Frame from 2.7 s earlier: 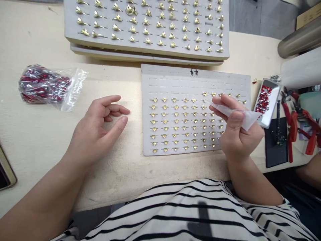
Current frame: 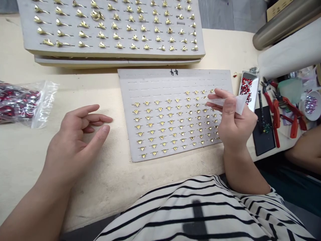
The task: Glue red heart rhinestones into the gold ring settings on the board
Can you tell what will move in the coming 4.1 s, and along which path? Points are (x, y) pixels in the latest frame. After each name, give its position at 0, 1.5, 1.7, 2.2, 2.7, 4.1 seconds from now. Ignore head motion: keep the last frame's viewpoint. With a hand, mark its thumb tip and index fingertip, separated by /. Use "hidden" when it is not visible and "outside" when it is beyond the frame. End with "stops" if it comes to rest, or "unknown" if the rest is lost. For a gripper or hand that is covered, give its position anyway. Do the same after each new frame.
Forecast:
translucent white cone-shaped glue bag: (229, 103) (222, 106) (228, 109) (218, 109) (218, 110) (210, 116)
right hand: (227, 101)/(217, 90) (219, 106)/(210, 92) (225, 107)/(215, 94) (216, 109)/(205, 98) (215, 109)/(205, 98) (207, 115)/(197, 101)

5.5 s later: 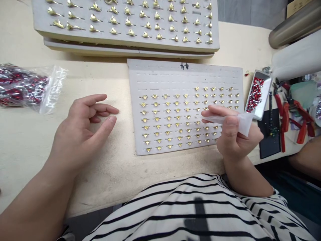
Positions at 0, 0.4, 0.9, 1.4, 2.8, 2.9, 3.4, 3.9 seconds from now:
translucent white cone-shaped glue bag: (231, 121) (222, 120) (225, 121) (225, 126) (232, 149) (228, 147) (226, 145) (235, 150)
left hand: (115, 120)/(108, 96) (115, 121)/(106, 96) (115, 121)/(106, 96) (115, 121)/(107, 96) (117, 119)/(114, 110) (120, 119)/(113, 101) (126, 122)/(112, 98) (118, 120)/(111, 102)
right hand: (223, 118)/(214, 106) (215, 118)/(204, 108) (219, 118)/(207, 108) (217, 123)/(206, 115) (225, 145)/(212, 133) (222, 145)/(210, 134) (218, 143)/(209, 133) (230, 149)/(214, 137)

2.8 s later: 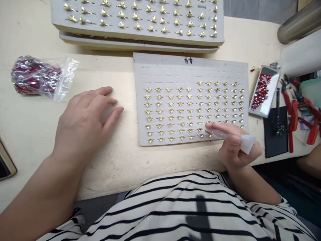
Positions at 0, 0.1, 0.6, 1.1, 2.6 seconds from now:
translucent white cone-shaped glue bag: (234, 139) (230, 138) (228, 136) (237, 140) hidden
left hand: (122, 109)/(119, 102) (125, 110)/(118, 93) (130, 112)/(118, 91) (122, 110)/(117, 94) (116, 106)/(114, 101)
right hand: (226, 136)/(213, 124) (223, 136)/(212, 125) (219, 134)/(210, 124) (231, 140)/(215, 128) unknown

